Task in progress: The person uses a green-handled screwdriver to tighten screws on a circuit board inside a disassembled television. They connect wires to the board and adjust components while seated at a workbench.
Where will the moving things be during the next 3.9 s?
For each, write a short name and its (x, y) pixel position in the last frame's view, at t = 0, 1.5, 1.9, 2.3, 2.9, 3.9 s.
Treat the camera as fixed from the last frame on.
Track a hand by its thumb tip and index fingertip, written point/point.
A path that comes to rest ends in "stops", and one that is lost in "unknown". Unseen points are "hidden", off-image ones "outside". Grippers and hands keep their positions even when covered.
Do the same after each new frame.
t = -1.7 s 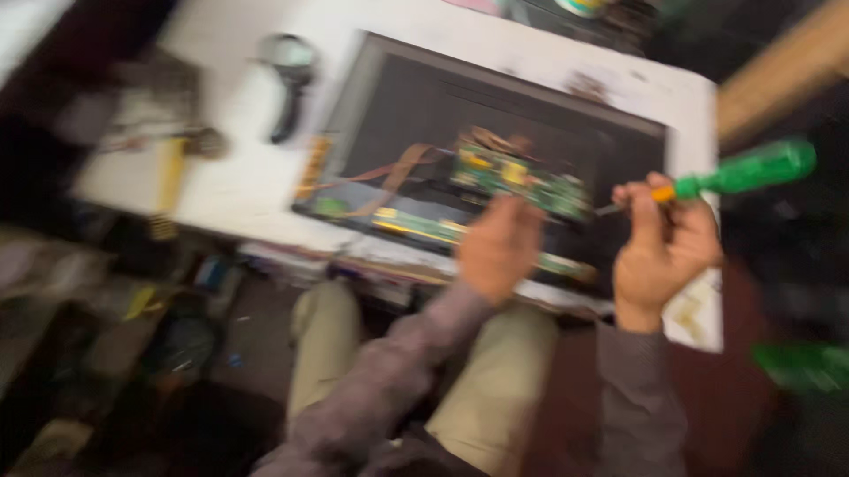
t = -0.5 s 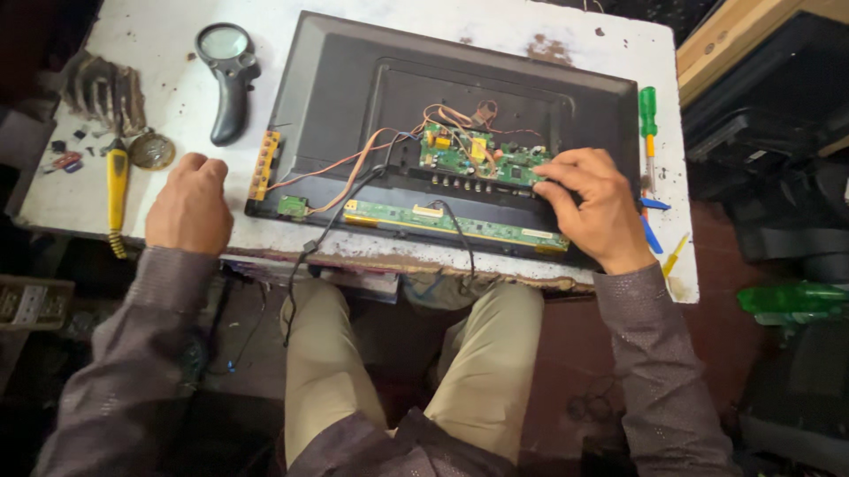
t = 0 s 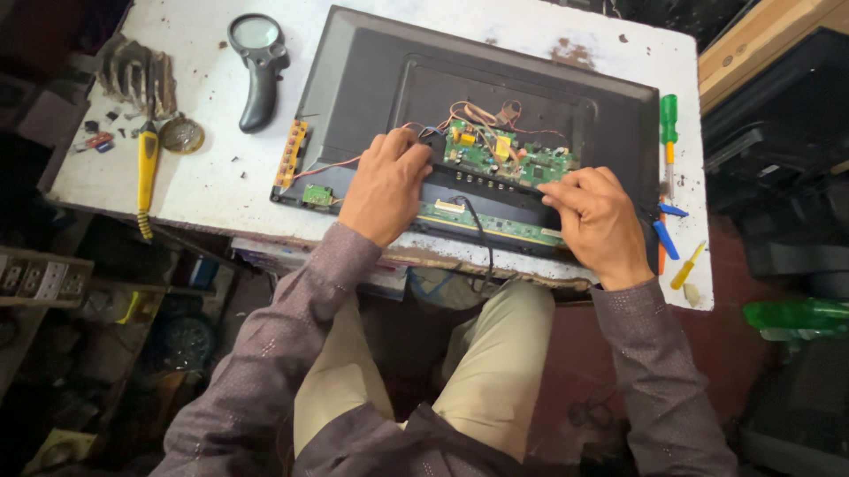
black plastic port bracket: (497, 184) (621, 138) stops
black display cable with white tag: (484, 238) (486, 267) (519, 230) (529, 228) (458, 119) (452, 156)
left hand: (425, 168)/(428, 156) (485, 261)/(488, 247) (497, 225)/(502, 211) (498, 204)/(500, 192) (450, 168)/(427, 140) (428, 165)/(421, 162)
right hand: (554, 198)/(543, 188) (481, 280)/(497, 276) (539, 256)/(552, 230) (545, 272)/(531, 272) (498, 103)/(487, 94) (483, 153)/(483, 160)

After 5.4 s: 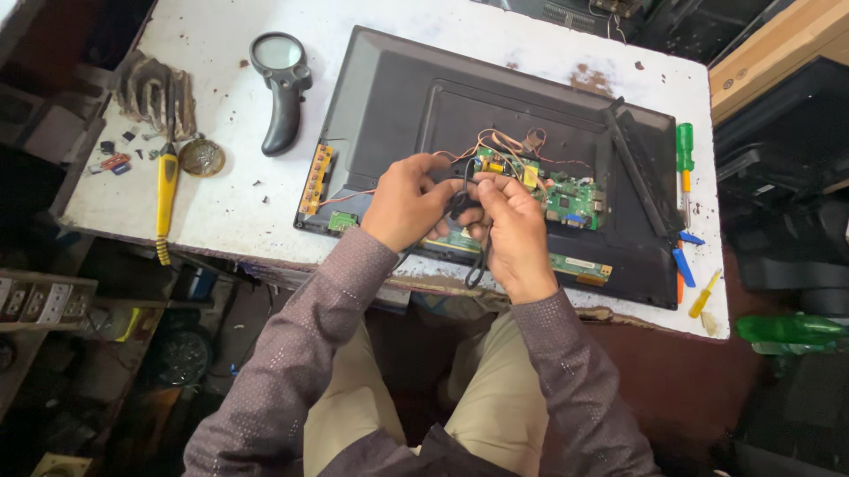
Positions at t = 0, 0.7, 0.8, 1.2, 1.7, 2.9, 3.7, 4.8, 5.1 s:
black display cable with white tag: (478, 252) (421, 124) (414, 108) (417, 98) hidden (492, 100) (534, 133) (585, 148) (591, 151)
left hand: (449, 185)/(449, 175) (373, 54)/(374, 54) (363, 40)/(362, 41) (397, 12)/(365, 21) unknown
right hand: (486, 183)/(476, 178) (517, 185)/(508, 179) (501, 200)/(496, 188) (474, 215)/(480, 206) (468, 207)/(472, 192) (496, 83)/(514, 90) (579, 168)/(581, 160) (584, 193)/(588, 174) (581, 190)/(587, 170)

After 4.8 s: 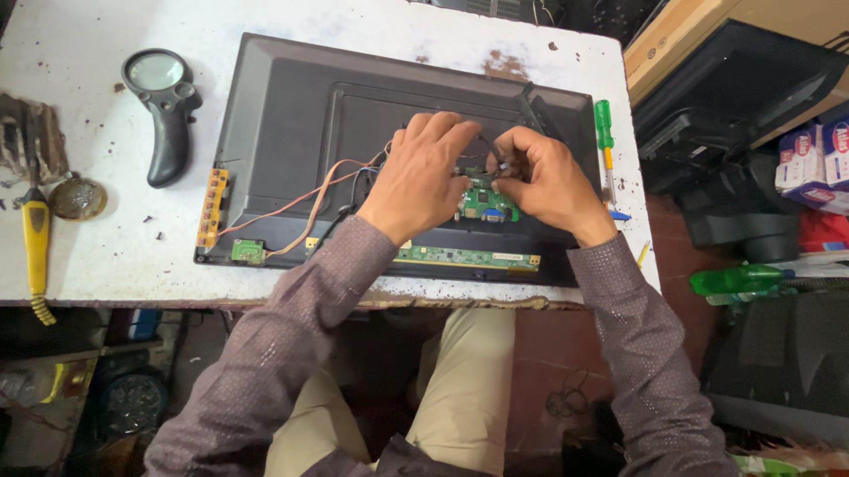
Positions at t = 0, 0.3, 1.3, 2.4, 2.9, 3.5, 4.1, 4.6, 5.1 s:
black display cable with white tag: (487, 140) (494, 143) (479, 141) (474, 117) (461, 120) (459, 121) (459, 122) (456, 126) (458, 132)
left hand: (459, 179)/(473, 124) (471, 178)/(484, 130) (469, 151)/(475, 131) (373, 269)/(352, 250) (371, 265)/(352, 244) (371, 264)/(351, 244) (372, 263)/(353, 240) stops
right hand: (497, 186)/(496, 166) (491, 184)/(493, 163) (498, 190)/(496, 181) (513, 169)/(508, 163) (499, 181)/(496, 175) (497, 181)/(493, 175) (493, 181)/(490, 176) stops

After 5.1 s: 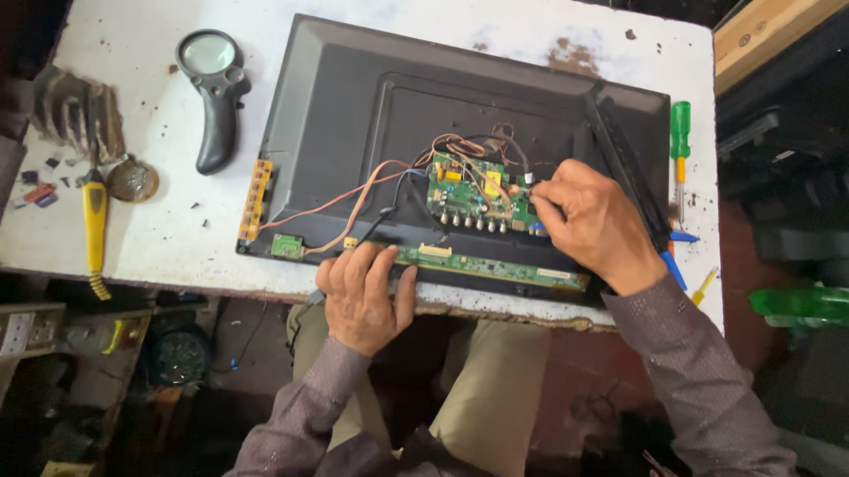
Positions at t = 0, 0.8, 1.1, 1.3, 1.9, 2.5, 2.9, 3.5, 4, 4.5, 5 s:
black plastic port bracket: (624, 154) (624, 154) (624, 154) (624, 154) (624, 154) (624, 154) (624, 154) (649, 151) (474, 237) (495, 222) (509, 216)
left hand: (410, 270)/(392, 246) (375, 299)/(360, 278) (479, 296)/(480, 257) (553, 266)/(528, 197) (557, 247)/(525, 209) (213, 247)/(178, 227) (143, 321)/(141, 313) (206, 323)/(202, 321) (410, 242)/(396, 203) (419, 244)/(404, 212) (444, 258)/(441, 233)
right hand: (539, 199)/(539, 197) (548, 205)/(546, 200) (550, 201)/(551, 193) (552, 193)/(554, 181) (556, 189)/(558, 177) (652, 199)/(652, 194) (684, 213)/(695, 205) (654, 200)/(665, 198) (530, 249)/(533, 236) (577, 248)/(585, 244) (583, 251)/(591, 245)

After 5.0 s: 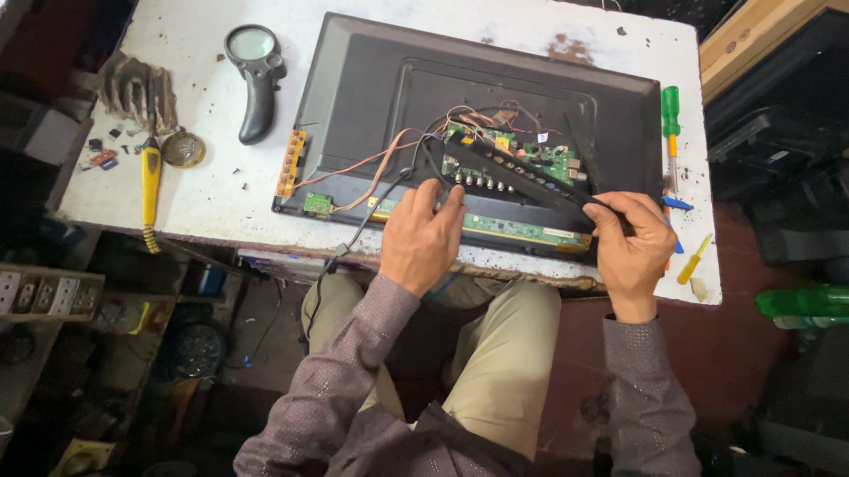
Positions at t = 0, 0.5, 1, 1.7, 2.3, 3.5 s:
black plastic port bracket: (521, 174) (515, 167) (516, 169) (504, 188) (494, 184) (502, 183)
left hand: (462, 213)/(459, 187) (438, 193)/(436, 169) (441, 180)/(434, 159) (426, 184)/(427, 166) (422, 177)/(418, 170) (425, 176)/(418, 159)
right hand: (590, 205)/(598, 198) (582, 202)/(591, 196) (578, 209)/(586, 205) (574, 211)/(583, 203) (565, 201)/(575, 190) (572, 199)/(579, 190)

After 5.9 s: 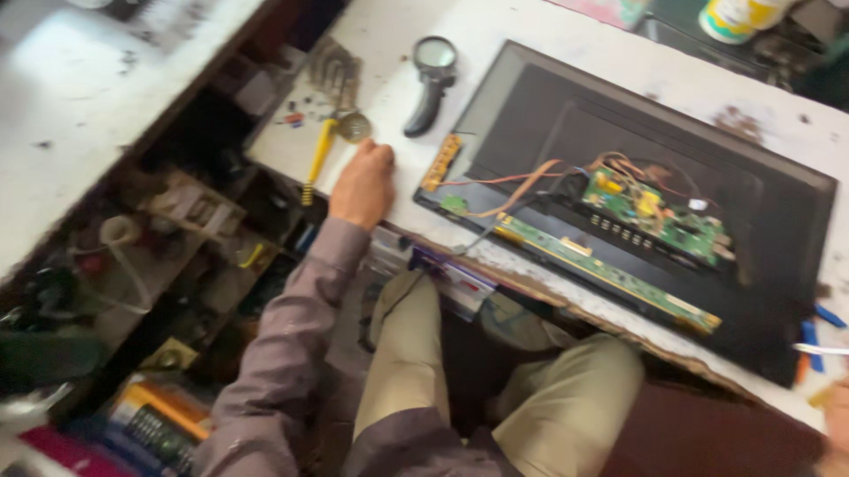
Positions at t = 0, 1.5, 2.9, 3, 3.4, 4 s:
green-handled screwdriver: (829, 350) (763, 401) (812, 286) (800, 278) (777, 262) (759, 248)
black plastic port bracket: (637, 241) (637, 241) (673, 251) (674, 251) (672, 248) (680, 246)
left hand: (391, 161)/(392, 158) (602, 350)/(607, 347) (634, 260)/(661, 248) (634, 260)/(661, 248) (635, 261)/(661, 248) (677, 250)/(701, 226)
right hand: (824, 334)/(812, 330) (680, 371)/(698, 371) (729, 270)/(749, 268) (724, 263)/(740, 263) (709, 255)/(721, 253) (698, 254)/(704, 249)

